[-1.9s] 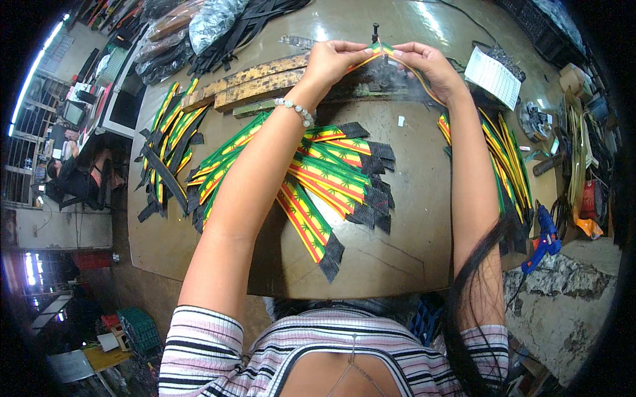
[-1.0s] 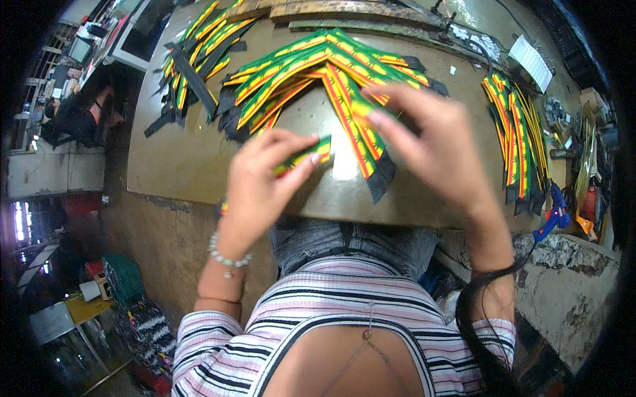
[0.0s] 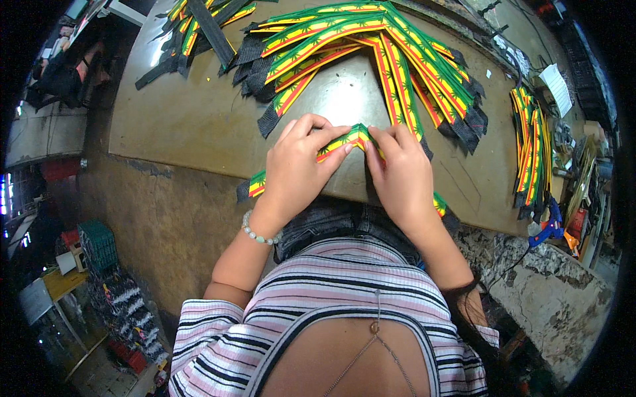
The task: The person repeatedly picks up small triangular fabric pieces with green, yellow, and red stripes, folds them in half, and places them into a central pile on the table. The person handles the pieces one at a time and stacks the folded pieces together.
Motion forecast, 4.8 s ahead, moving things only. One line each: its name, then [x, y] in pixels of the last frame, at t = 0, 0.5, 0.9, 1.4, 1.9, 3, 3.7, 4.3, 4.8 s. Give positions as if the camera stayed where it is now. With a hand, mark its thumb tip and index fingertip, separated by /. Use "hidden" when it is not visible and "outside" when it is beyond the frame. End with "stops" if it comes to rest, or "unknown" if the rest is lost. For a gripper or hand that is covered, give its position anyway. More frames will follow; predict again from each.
green, yellow and red fabric strip: [316, 156] [319, 161] [320, 161] [317, 150] [310, 67] [317, 27] [317, 27] hidden hidden
green, yellow and red fabric strip: [386, 159] [395, 162] [411, 177] [397, 162] [407, 114] [428, 66] stops
green, yellow and red fabric strip: [211, 30] [211, 30] [211, 30] [211, 30] [211, 30] [205, 28] outside outside outside
green, yellow and red fabric strip: hidden hidden hidden hidden hidden [533, 130] [550, 106] [554, 76] [542, 71]
left hand: [345, 149]/[345, 129] [346, 153]/[345, 132] [346, 152]/[344, 132] [345, 147]/[339, 126] [373, 77]/[347, 62] outside/[179, 2] outside outside outside
right hand: [369, 145]/[373, 132] [372, 156]/[365, 127] [375, 166]/[362, 136] [394, 152]/[392, 123] [430, 158]/[444, 113] [524, 123]/[529, 126] [549, 78]/[545, 74] [553, 46]/[542, 52] [539, 45]/[536, 47]

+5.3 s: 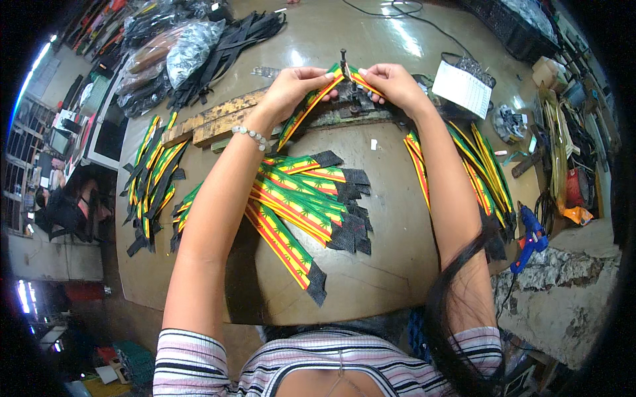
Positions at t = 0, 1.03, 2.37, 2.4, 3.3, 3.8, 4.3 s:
green, yellow and red fabric strip: [303, 109] [307, 110] [222, 272] [235, 274] [250, 281] [252, 282] [245, 277]
green, yellow and red fabric strip: [380, 96] [391, 101] [313, 201] [306, 229] [344, 271] [337, 274] [345, 275]
left hand: [333, 75]/[336, 78] [338, 79]/[337, 79] [231, 264]/[227, 246] [252, 273]/[247, 257] [262, 275]/[255, 260] [262, 275]/[256, 263] [258, 271]/[248, 258]
right hand: [358, 73]/[361, 84] [357, 76]/[362, 85] [294, 202]/[293, 183] [285, 226]/[282, 211] [275, 270]/[275, 257] [282, 276]/[264, 254] [276, 276]/[260, 263]

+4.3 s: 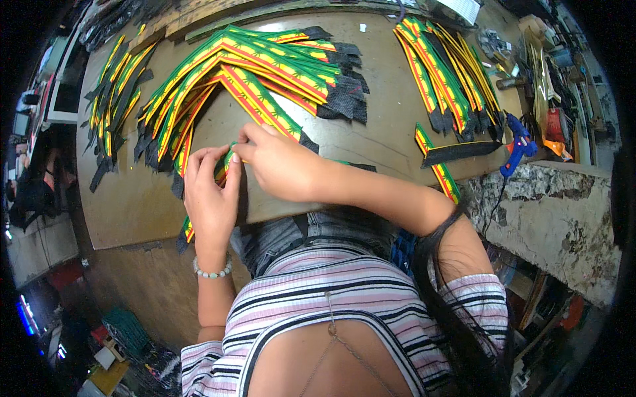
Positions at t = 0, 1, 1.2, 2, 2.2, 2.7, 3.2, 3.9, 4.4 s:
green, yellow and red fabric strip: [219, 175] [129, 86] [133, 87] [154, 94] [154, 94] [154, 94] [154, 94] [154, 94] hidden
green, yellow and red fabric strip: [333, 162] [242, 61] [243, 50] stops
green, yellow and red fabric strip: hidden hidden hidden hidden hidden [65, 143] [122, 88] [130, 48] [252, 13]
green, yellow and red fabric strip: hidden hidden hidden hidden hidden hidden hidden [461, 66] [459, 40]
striped fabric strip with black backing: [461, 152] [440, 149] [498, 117] [442, 66] [443, 63] [441, 61] [441, 58] [441, 58] hidden
left hand: [235, 160]/[223, 146] [144, 51]/[142, 37] [164, 58]/[158, 35] unknown
right hand: [256, 164]/[237, 152] [437, 153]/[445, 145] [481, 130]/[489, 112] [449, 90]/[454, 78] [444, 84]/[448, 74] [438, 76]/[443, 69] [438, 75]/[442, 68] [428, 61]/[434, 57] [456, 26]/[460, 31]

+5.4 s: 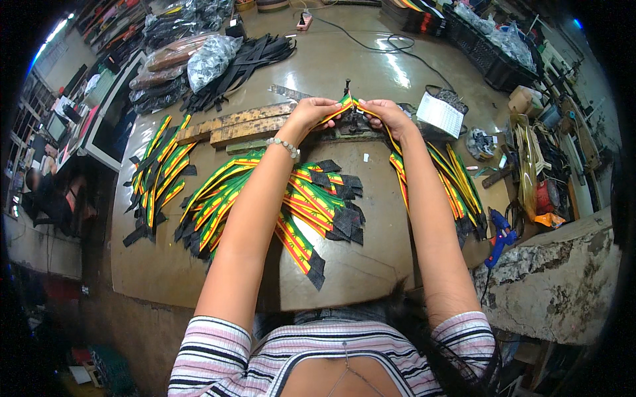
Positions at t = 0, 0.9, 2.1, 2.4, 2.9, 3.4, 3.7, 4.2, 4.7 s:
green, yellow and red fabric strip: [323, 121] [315, 124] [263, 245] [249, 280] [254, 276] [257, 279] [255, 279] [225, 223] [221, 147]
green, yellow and red fabric strip: [386, 127] [387, 126] [382, 83] [301, 272] [299, 267] [323, 279] [323, 283] [288, 223] [279, 132]
left hand: [341, 104]/[340, 107] [342, 106]/[342, 109] [230, 94]/[228, 86] [263, 274]/[256, 261] [265, 273]/[262, 258] [267, 274]/[263, 260] [266, 277]/[261, 259] [233, 241]/[220, 206] [233, 153]/[223, 156]
right hand: [359, 101]/[360, 110] [359, 102]/[361, 110] [387, 87]/[389, 71] [287, 267]/[288, 256] [284, 264]/[285, 254] [288, 273]/[273, 254] [288, 274]/[274, 249] [281, 234]/[275, 202] [257, 142]/[270, 122]

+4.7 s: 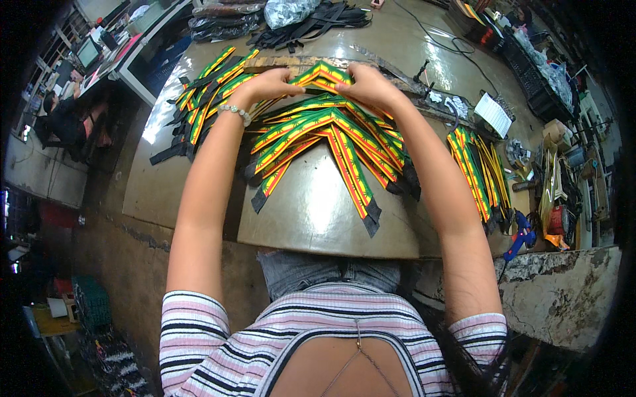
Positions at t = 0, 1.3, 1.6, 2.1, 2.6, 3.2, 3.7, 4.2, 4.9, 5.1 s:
stack of V-shaped striped fabric pieces: [331, 114] [324, 115] [322, 101] [303, 114] [326, 58] [328, 105] stops
left hand: [306, 91]/[291, 92] [308, 132]/[302, 108] [303, 118]/[298, 98] [296, 144]/[276, 125] [307, 89]/[299, 48] [307, 126]/[314, 86] [305, 136]/[301, 89] [348, 149]/[351, 121] [333, 161]/[332, 138] [342, 156]/[348, 135]
right hand: [334, 87]/[347, 74] [341, 150]/[351, 115] [337, 120]/[334, 88] [331, 126]/[322, 97] [351, 85]/[360, 62] [340, 135]/[350, 95] [524, 280]/[530, 245] [492, 290]/[490, 273] [466, 281]/[468, 267] [446, 286]/[446, 271]

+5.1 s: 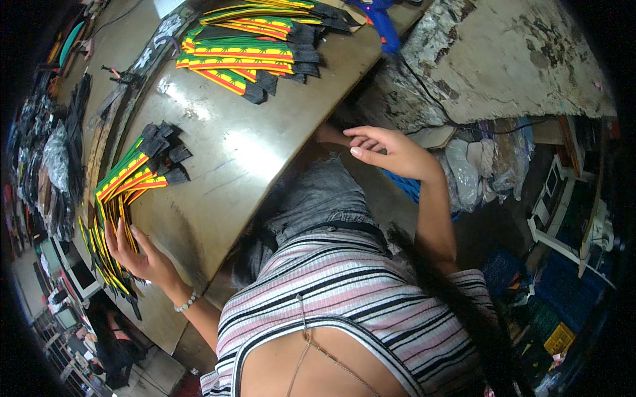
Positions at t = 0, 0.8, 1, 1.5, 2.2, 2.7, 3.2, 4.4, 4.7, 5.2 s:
left hand: [133, 228]/[118, 219] [140, 283]/[130, 278] [157, 255]/[147, 246] [301, 177]/[319, 150] [305, 181]/[324, 157] [303, 192]/[326, 154] [309, 187]/[329, 156] [154, 255]/[150, 248] [171, 263]/[168, 253] [86, 251]/[83, 245]
right hand: [356, 155]/[345, 137] [309, 110]/[286, 91] [380, 116]/[351, 99] [353, 165]/[352, 162] [354, 129]/[354, 125] [355, 114]/[355, 110] [357, 117]/[355, 113] [236, 122]/[216, 108] outside outside

